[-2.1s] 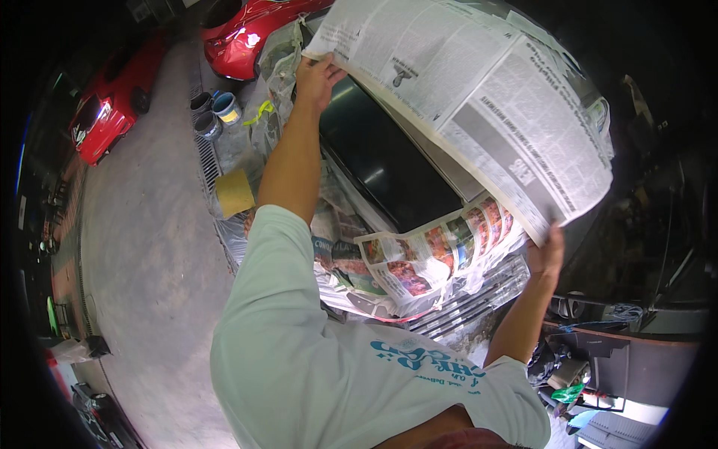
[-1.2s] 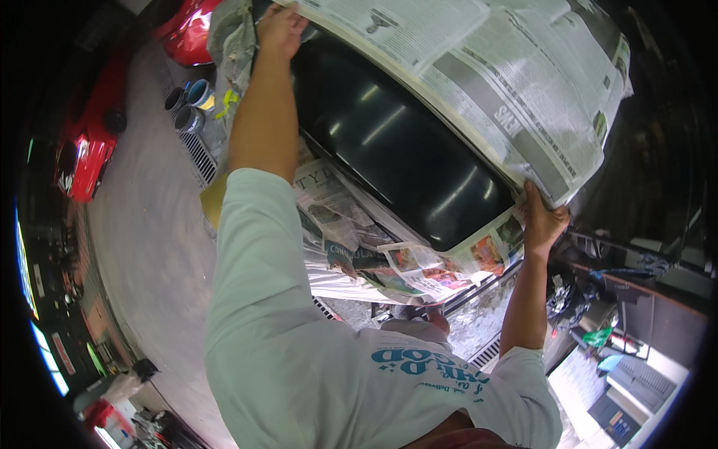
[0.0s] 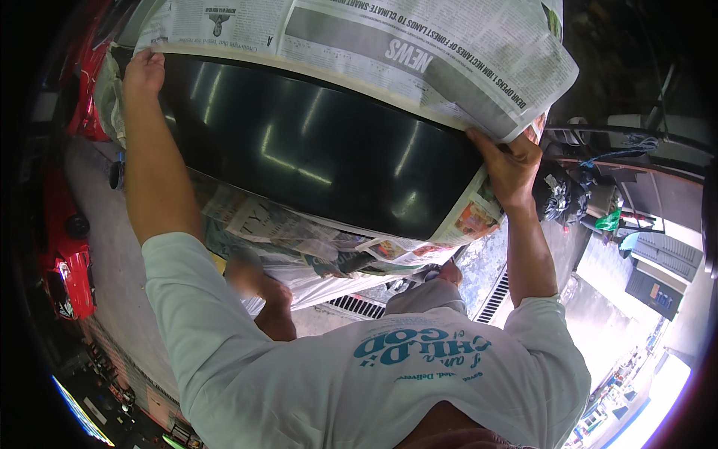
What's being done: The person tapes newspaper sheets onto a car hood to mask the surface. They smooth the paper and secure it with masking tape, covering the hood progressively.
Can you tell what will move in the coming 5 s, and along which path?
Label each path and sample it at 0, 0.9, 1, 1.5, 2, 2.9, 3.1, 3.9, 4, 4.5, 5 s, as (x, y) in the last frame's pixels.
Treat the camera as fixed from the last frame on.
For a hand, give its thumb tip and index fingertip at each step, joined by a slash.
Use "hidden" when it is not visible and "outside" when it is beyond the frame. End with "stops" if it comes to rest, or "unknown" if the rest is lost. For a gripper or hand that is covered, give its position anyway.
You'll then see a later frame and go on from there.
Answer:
large newspaper sheet with taped edge: (331, 25) (331, 26) (332, 27) (326, 28) (324, 32) (323, 40) (325, 43) (336, 41) (339, 40) (341, 39) (349, 39)
right hand: (474, 133)/(480, 119) (483, 140)/(489, 126) (483, 141)/(487, 128) (489, 141)/(498, 124) (480, 146)/(487, 130) (487, 143)/(490, 126) (492, 141)/(494, 124) (505, 145)/(506, 138) (506, 149)/(509, 143) (500, 152)/(502, 139) (501, 151)/(501, 141)

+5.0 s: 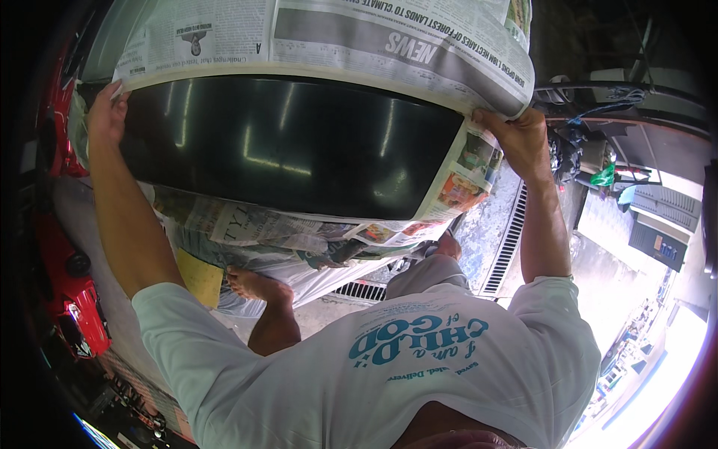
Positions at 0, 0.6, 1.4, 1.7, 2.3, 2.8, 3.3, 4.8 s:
large newspaper sheet with taped edge: (303, 26) (300, 22) (307, 21) (308, 22) (308, 21) (303, 13) (330, 8) outside
right hand: (479, 115)/(478, 105) (474, 112)/(476, 100) (479, 113)/(480, 99) (472, 110)/(481, 100) (467, 109)/(476, 101) (488, 107)/(500, 95) (413, 71)/(403, 57) (329, 70)/(343, 58)

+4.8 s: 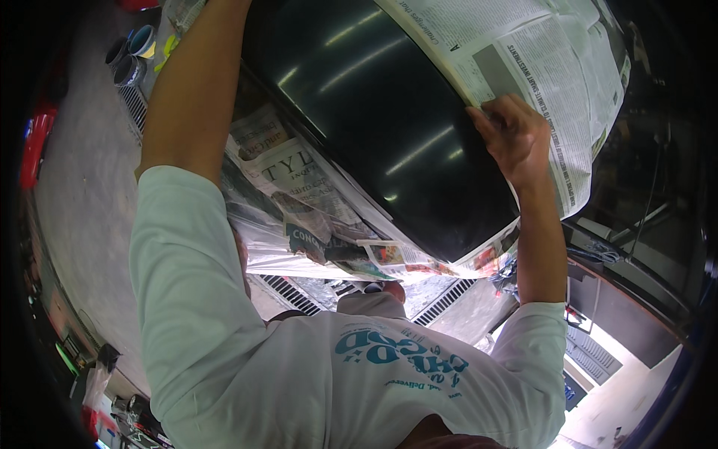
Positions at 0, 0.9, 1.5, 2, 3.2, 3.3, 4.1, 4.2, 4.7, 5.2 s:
large newspaper sheet with taped edge: (516, 51) (506, 32) (510, 26) (508, 28) (505, 29) (503, 29) (510, 33) stops
right hand: (473, 112)/(489, 115) (431, 45)/(438, 43) (420, 38)/(438, 38) (394, 2)/(416, 6) outside outside outside outside outside outside

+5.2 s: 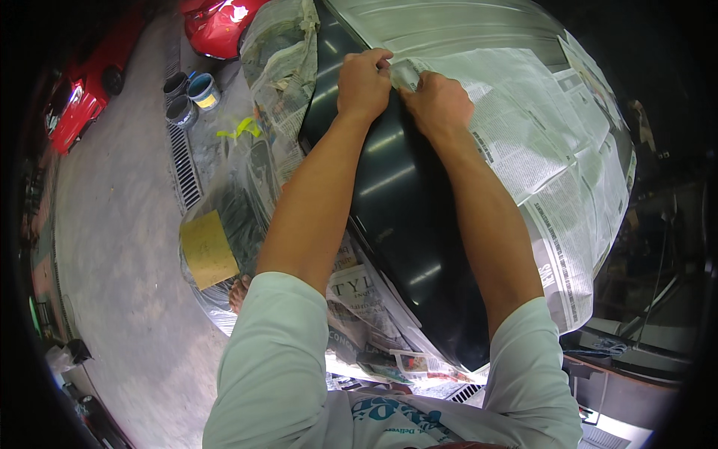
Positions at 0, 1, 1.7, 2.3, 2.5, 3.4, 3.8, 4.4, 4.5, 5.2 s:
large newspaper sheet with taped edge: (538, 177) (539, 180) (539, 180) (536, 164) (540, 169) (534, 169) (541, 164) (541, 153) (552, 166) (513, 153)
left hand: (386, 70)/(388, 55) (383, 67)/(386, 57) (358, 59)/(359, 42) (382, 69)/(382, 60) (384, 71)/(382, 62) (378, 60)/(363, 47) (375, 103)/(366, 87) (395, 124)/(368, 87) (385, 124)/(358, 90) (362, 110)/(335, 79)
right hand: (405, 92)/(423, 91) (394, 82)/(414, 82) (396, 77)/(410, 71) (394, 67)/(389, 61) (394, 69)/(391, 66) (448, 55)/(437, 42) (421, 82)/(396, 75) (419, 56)/(396, 45) (456, 56)/(437, 28) (587, 230)/(592, 242)

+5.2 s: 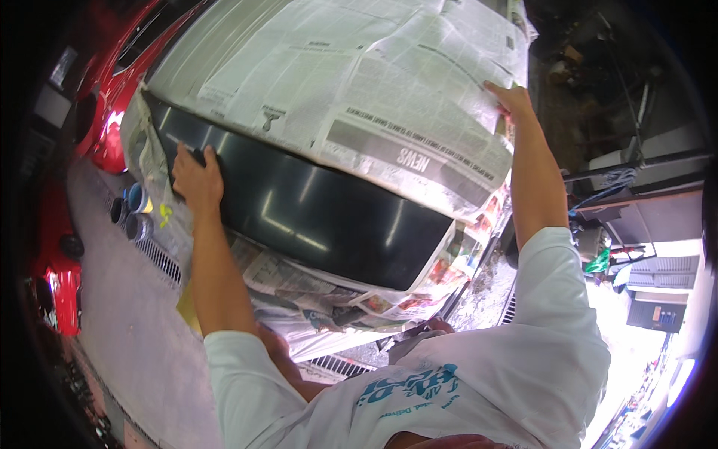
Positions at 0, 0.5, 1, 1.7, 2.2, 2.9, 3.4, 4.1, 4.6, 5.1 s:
large newspaper sheet with taped edge: (365, 73) (349, 79) (337, 76) (361, 86) (379, 83) (373, 85) (373, 81) (361, 84) (363, 90) (365, 77)
left hand: (208, 148)/(180, 144) (214, 155)/(187, 148) (266, 366)/(226, 366) (440, 250)/(439, 222) (425, 231)/(426, 206) (423, 225)/(423, 200) (419, 218)/(426, 200) (430, 217)/(432, 202) (449, 228)/(440, 210) (460, 233)/(454, 210)
right hand: (484, 85)/(504, 93) (467, 89)/(492, 91) (469, 90)/(476, 91) (473, 102)/(481, 108) (453, 207)/(468, 166) (451, 206)/(460, 192) (449, 206)/(458, 192) (446, 198)/(451, 186) (448, 200)/(451, 189) (494, 130)/(466, 135)

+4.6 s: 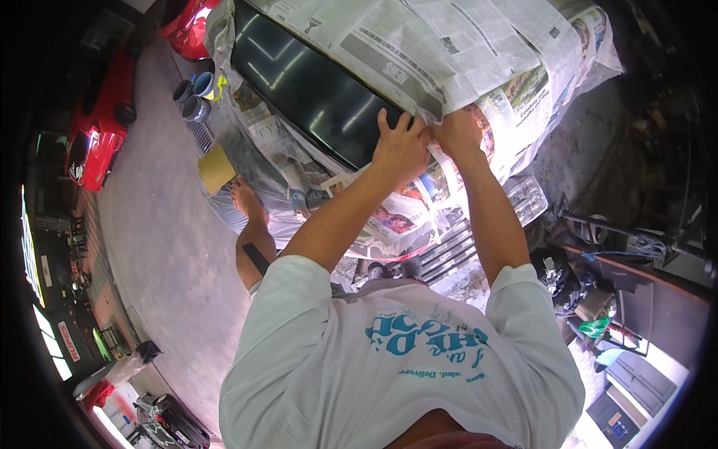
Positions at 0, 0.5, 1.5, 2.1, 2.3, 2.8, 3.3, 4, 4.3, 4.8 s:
large newspaper sheet with taped edge: (381, 20) (382, 10) (280, 94) (263, 141) (275, 134) (305, 132) (306, 125) (303, 117) (301, 118) (308, 122)
left hand: (424, 150)/(422, 133) (433, 160)/(434, 137) (207, 117)/(220, 106) (233, 213)/(229, 210) (240, 218)/(221, 213) (318, 88)/(320, 58) (344, 84)/(330, 63) (332, 67)/(320, 47) (331, 67)/(321, 47) (339, 82)/(336, 58)
right hand: (434, 129)/(444, 124) (493, 81)/(470, 83) (354, 205)/(346, 202) (376, 122)/(376, 98) (380, 86)/(382, 66) (370, 117)/(362, 98) (394, 124)/(387, 104) (398, 122)/(393, 106) (390, 119)/(386, 104) (421, 139)/(416, 126)

